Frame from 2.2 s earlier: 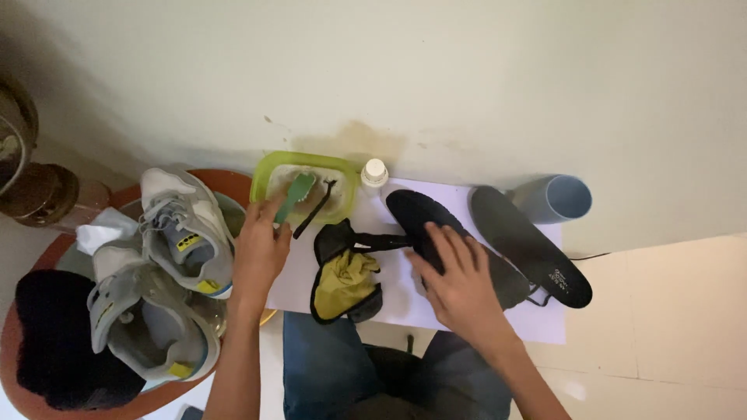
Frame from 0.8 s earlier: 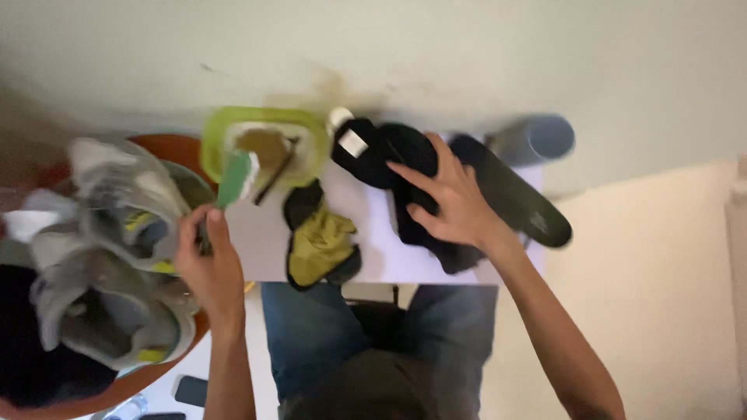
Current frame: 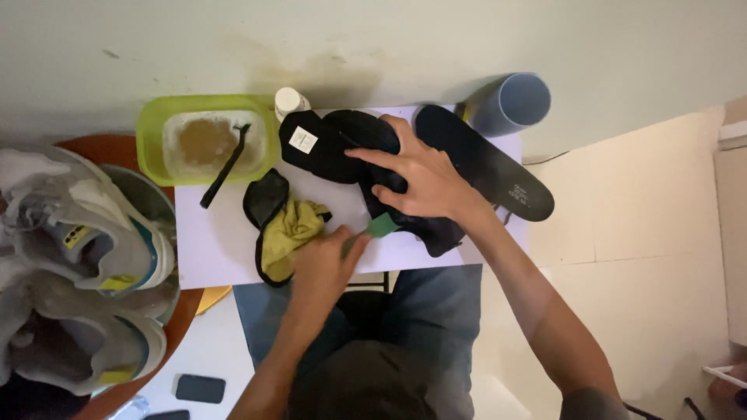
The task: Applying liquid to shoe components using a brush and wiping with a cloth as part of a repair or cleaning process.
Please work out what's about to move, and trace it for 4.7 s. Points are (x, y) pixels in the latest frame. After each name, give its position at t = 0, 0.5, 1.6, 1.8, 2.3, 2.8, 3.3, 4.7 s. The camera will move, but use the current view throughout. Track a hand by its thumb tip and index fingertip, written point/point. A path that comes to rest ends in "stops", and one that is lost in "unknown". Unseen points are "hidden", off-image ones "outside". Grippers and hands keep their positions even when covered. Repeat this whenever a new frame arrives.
green scrub brush: (376, 229) (385, 225) (378, 234) (383, 225) (388, 239) (386, 236) (397, 238) (420, 245)
left hand: (365, 237)/(350, 257) (392, 228)/(378, 238) (370, 250)/(354, 253) (384, 233)/(370, 234) (376, 249)/(362, 253) (385, 243)/(365, 252) (407, 239)/(387, 255) (423, 252)/(407, 270)
right hand: (376, 188)/(355, 153) (375, 192)/(351, 157) (370, 189)/(353, 159) (372, 194)/(354, 162) (370, 192)/(352, 162) (368, 190)/(352, 164) stops

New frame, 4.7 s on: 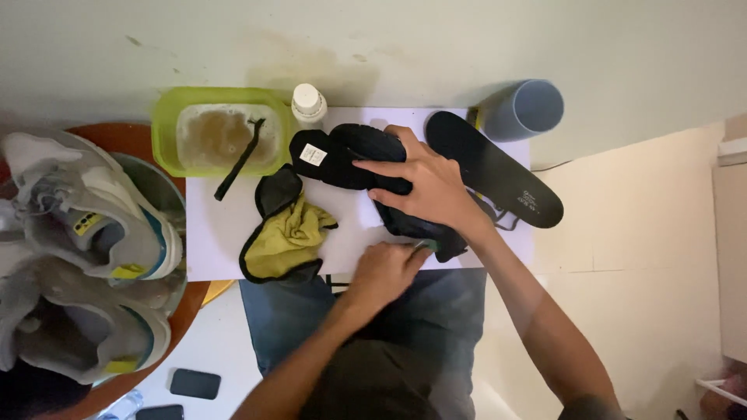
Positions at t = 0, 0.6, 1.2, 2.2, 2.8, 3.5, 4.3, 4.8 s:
green scrub brush: (425, 245) (396, 235) (417, 241) (394, 243) (416, 253) (352, 271) (380, 243) (388, 235)
black shoe with white tongue label: (396, 190) (396, 191) (392, 187) (401, 183) (431, 179) (430, 180) (397, 190) (381, 196)
left hand: (427, 252)/(411, 269) (401, 238)/(375, 258) (426, 247)/(404, 269) (381, 256)/(366, 282) (397, 270)/(388, 273) (337, 279)/(329, 307) (385, 246)/(383, 241) (391, 240)/(378, 242)
right hand: (371, 194)/(359, 168) (367, 192)/(358, 164) (369, 191)/(358, 166) (390, 179)/(366, 153) (439, 184)/(434, 136) (436, 173)/(438, 135) (403, 178)/(373, 146) (373, 183)/(344, 162)

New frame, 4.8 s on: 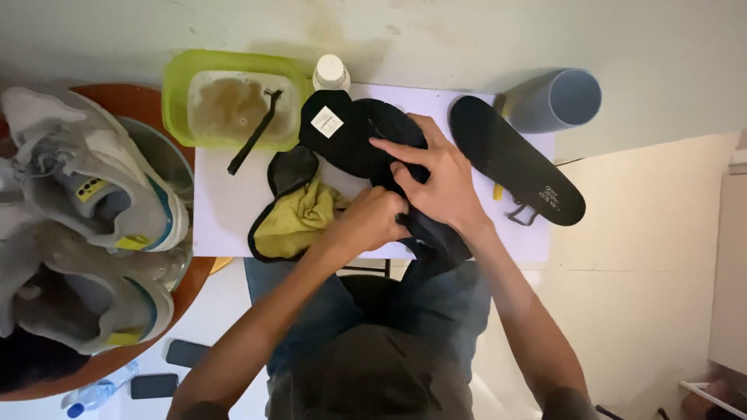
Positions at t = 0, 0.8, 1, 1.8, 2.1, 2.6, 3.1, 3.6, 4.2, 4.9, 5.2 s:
green scrub brush: (404, 222) hidden hidden (421, 244) (391, 244) (366, 250) (212, 103) (159, 84) (303, 211) (415, 234) (377, 193)
left hand: (406, 227)/(393, 229) (390, 185)/(383, 189) (390, 209)/(392, 215) (413, 239)/(399, 248) (377, 239)/(353, 258) (348, 248)/(324, 276) (187, 106)/(179, 115) (141, 124)/(125, 116) (270, 206)/(269, 215) (396, 216)/(392, 220) (366, 181)/(356, 188)
right hand: (398, 166)/(371, 143) (397, 166)/(370, 139) (394, 165)/(368, 142) (401, 159)/(374, 136) (398, 159)/(377, 136) (401, 153)/(382, 133) (397, 148)/(376, 125) (395, 148)/(374, 125) (406, 148)/(391, 126) (392, 158)/(371, 136) (389, 159)/(368, 139)

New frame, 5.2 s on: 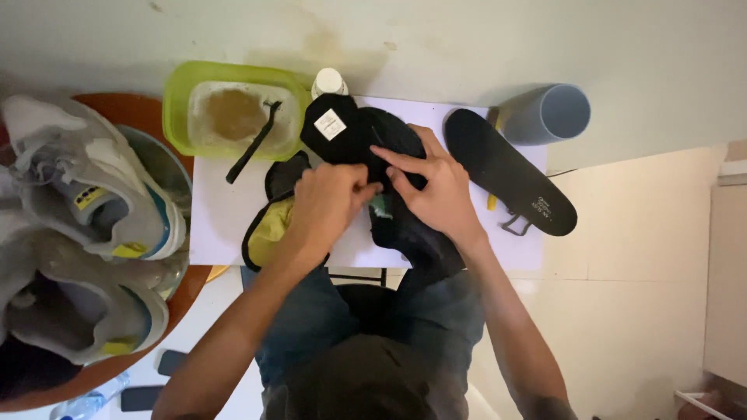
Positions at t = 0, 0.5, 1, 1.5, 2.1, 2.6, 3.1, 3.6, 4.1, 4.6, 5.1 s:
green scrub brush: (378, 204) (416, 250) (403, 240) (384, 231) (397, 261) (407, 268) (414, 269) (417, 267) (423, 269) (412, 266) (401, 278)
left hand: (368, 192)/(358, 199) (403, 243)/(397, 237) (388, 236)/(387, 234) (374, 218)/(362, 223) (388, 262)/(375, 252) (392, 274)/(391, 279) (405, 270)/(401, 282) (408, 273)/(405, 276) (414, 267)/(414, 282) (405, 275)/(395, 274) (386, 284)/(387, 287)

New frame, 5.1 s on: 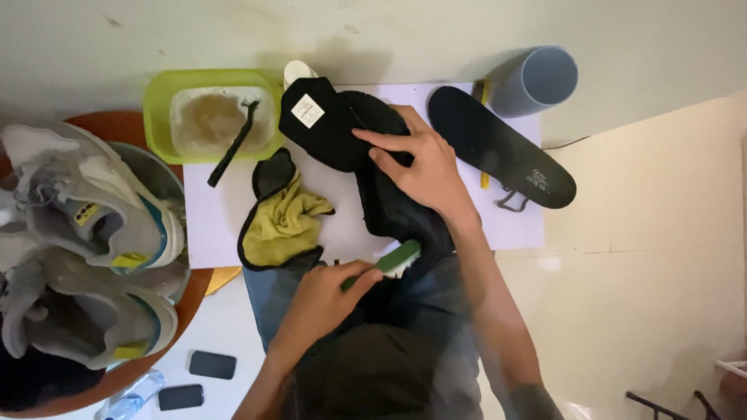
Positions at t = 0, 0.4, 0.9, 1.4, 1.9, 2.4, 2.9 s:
green scrub brush: (391, 261) (388, 243) (173, 138) (180, 110) (159, 136) (367, 196) hidden
black shoe with white tongue label: (388, 174) (390, 174) (391, 168) (432, 108) (467, 106) (457, 119) (418, 128)
left hand: (375, 269)/(379, 272) (374, 259)/(378, 258) (165, 160)/(147, 157) (180, 134)/(162, 125) (158, 169)/(142, 152) (351, 221)/(344, 214) (369, 212)/(366, 210)
right hand: (372, 149)/(352, 132) (376, 153)/(359, 132) (396, 165)/(376, 134) (429, 134)/(443, 112) (458, 134)/(501, 113) (443, 153)/(472, 130) (412, 153)/(421, 144)

